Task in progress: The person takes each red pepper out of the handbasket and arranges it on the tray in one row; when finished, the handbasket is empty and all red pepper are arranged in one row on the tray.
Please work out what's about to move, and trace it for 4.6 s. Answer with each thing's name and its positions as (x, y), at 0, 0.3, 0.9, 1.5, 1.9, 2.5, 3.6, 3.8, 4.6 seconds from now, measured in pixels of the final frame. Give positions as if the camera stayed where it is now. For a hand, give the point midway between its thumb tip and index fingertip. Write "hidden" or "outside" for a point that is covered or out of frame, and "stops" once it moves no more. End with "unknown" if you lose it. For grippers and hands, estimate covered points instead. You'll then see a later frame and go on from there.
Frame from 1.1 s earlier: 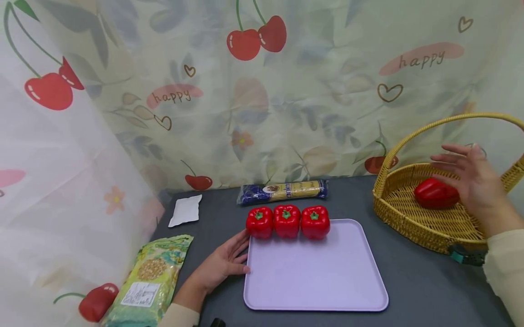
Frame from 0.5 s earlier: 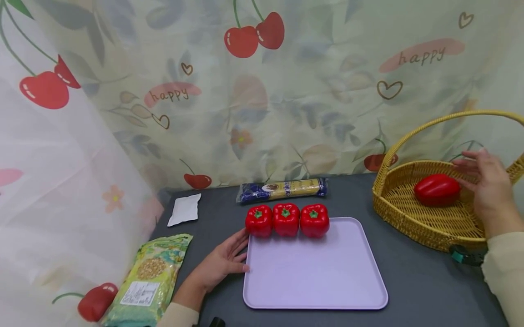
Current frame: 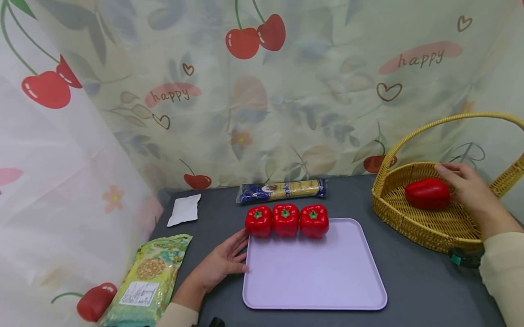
red bell pepper: (429, 193) (427, 194) (424, 191) (428, 177) (431, 176) (424, 171) (381, 186) (370, 195) (350, 219)

